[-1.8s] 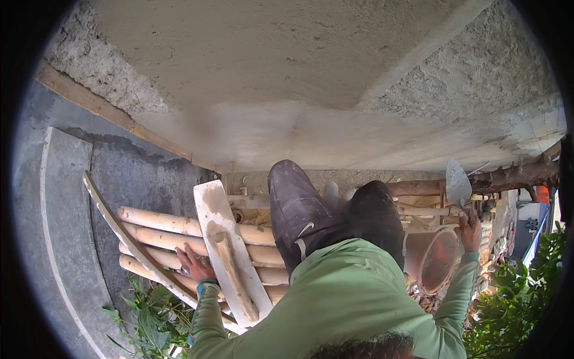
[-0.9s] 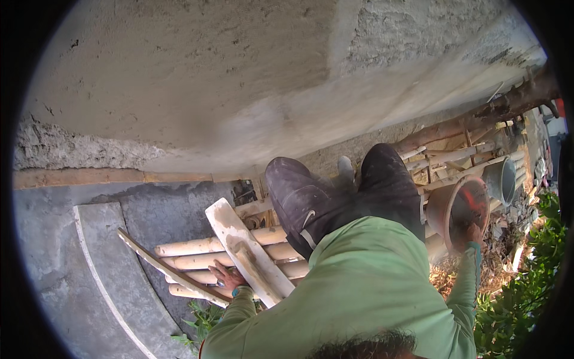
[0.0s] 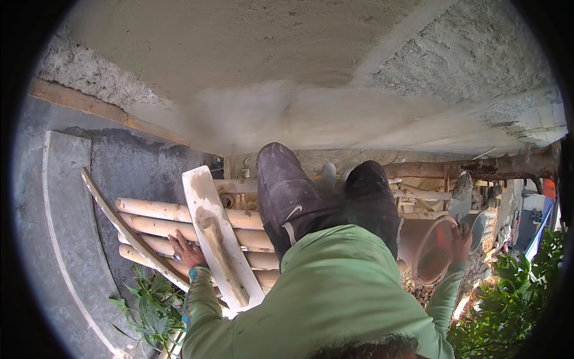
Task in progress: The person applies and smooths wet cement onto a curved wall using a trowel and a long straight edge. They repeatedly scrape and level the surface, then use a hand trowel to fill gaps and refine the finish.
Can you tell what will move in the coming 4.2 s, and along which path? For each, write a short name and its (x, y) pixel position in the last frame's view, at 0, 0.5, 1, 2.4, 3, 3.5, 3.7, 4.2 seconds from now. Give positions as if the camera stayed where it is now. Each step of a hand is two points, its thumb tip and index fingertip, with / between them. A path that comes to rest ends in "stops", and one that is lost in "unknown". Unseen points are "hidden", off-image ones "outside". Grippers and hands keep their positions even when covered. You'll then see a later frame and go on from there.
pointed metal trowel with wooden handle: (461, 203) (298, 145) (374, 4) (308, 66) (398, 38) (401, 46) (398, 38) (402, 28)
right hand: (453, 224)/(454, 225) (329, 163)/(336, 157) (384, 32)/(387, 42) (327, 83)/(334, 73) (417, 62)/(424, 58) (420, 69)/(425, 67) (419, 61)/(423, 57) (420, 53)/(425, 49)

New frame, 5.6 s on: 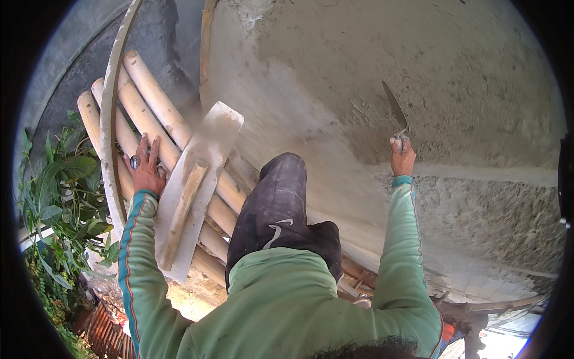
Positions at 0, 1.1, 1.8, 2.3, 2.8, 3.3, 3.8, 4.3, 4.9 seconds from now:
pointed metal trowel with wooden handle: (398, 113) (388, 140) (373, 128) (449, 127) (397, 132) (448, 122) (368, 127) (365, 140) (355, 127)
right hand: (387, 140)/(394, 136) (398, 160)/(404, 156) (379, 145)/(383, 144) (443, 150)/(442, 148) (401, 154)/(409, 152) (436, 152)/(436, 150) (374, 146)/(373, 148) (369, 153)/(379, 151) (358, 140)/(368, 139)

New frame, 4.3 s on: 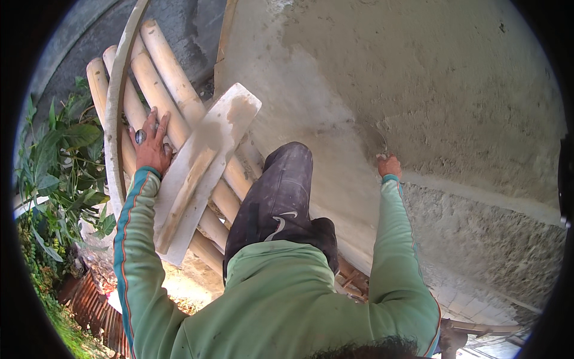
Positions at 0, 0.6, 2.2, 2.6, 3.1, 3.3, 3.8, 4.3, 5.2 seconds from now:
pointed metal trowel with wooden handle: (377, 142) (369, 127) (410, 142) (376, 105) (381, 158) (368, 176) (380, 310) (311, 327) (376, 290)
right hand: (379, 156)/(389, 155) (370, 141)/(380, 141) (404, 164)/(410, 162) (379, 126)/(386, 125) (376, 175)/(381, 173) (371, 194)/(375, 194) (372, 326)/(371, 327) (313, 332)/(312, 335) (362, 300)/(367, 301)

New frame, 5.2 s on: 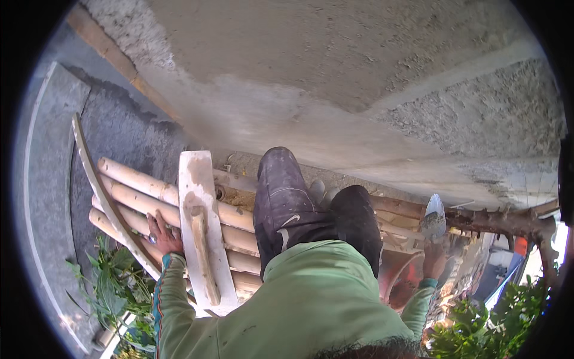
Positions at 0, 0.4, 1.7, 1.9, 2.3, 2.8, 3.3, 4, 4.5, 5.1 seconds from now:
pointed metal trowel with wooden handle: (434, 224) (263, 165) (244, 37) (219, 32) (258, 44) (278, 26) (279, 65) (269, 58) (243, 44) (281, 62)
right hand: (425, 243)/(433, 240) (296, 180)/(308, 167) (260, 21)/(265, 16) (225, 21)/(233, 12) (274, 48)/(287, 37) (303, 49)/(312, 36) (295, 77)/(301, 65) (293, 68)/(298, 57) (267, 55)/(276, 49) (302, 76)/(308, 62)

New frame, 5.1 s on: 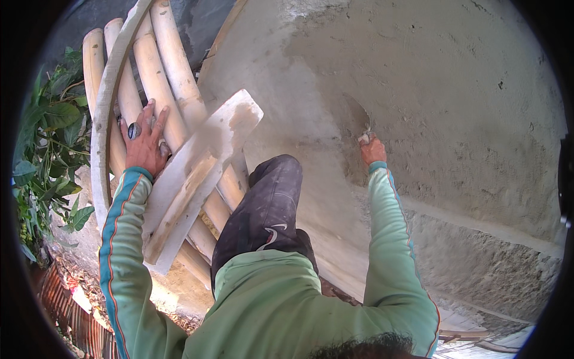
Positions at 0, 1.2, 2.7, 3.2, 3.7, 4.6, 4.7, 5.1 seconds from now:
pointed metal trowel with wooden handle: (359, 118) (366, 89) (376, 241) (341, 291) (306, 328) (306, 135) (302, 110) (338, 67)
left hand: (159, 148)/(166, 107) (164, 149)/(166, 106) (156, 148)/(162, 108) (150, 147)/(157, 108) (167, 138)/(163, 99) (163, 149)/(168, 107) stops
right hand: (362, 140)/(371, 136) (359, 116)/(368, 115) (374, 261)/(376, 264) (306, 323)/(305, 326) (294, 336)/(296, 335) (318, 157)/(318, 159) (320, 127)/(320, 131) (341, 91)/(341, 96)

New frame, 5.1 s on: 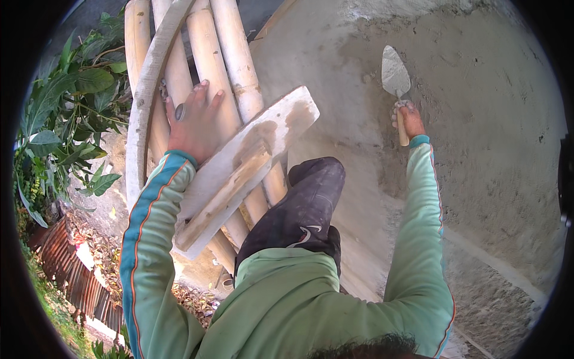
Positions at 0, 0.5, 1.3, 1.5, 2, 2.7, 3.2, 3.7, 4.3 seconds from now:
pointed metal trowel with wooden handle: (396, 79) (386, 93) (402, 98) (410, 99) (390, 106) (379, 96) (372, 74) (369, 72) (393, 211)
right hand: (395, 104)/(394, 108) (387, 114)/(388, 115) (405, 120)/(403, 120) (407, 121)/(401, 119) (395, 120)/(397, 122) (386, 110)/(390, 111) (380, 94)/(385, 93) (377, 87)/(376, 89) (383, 237)/(386, 236)

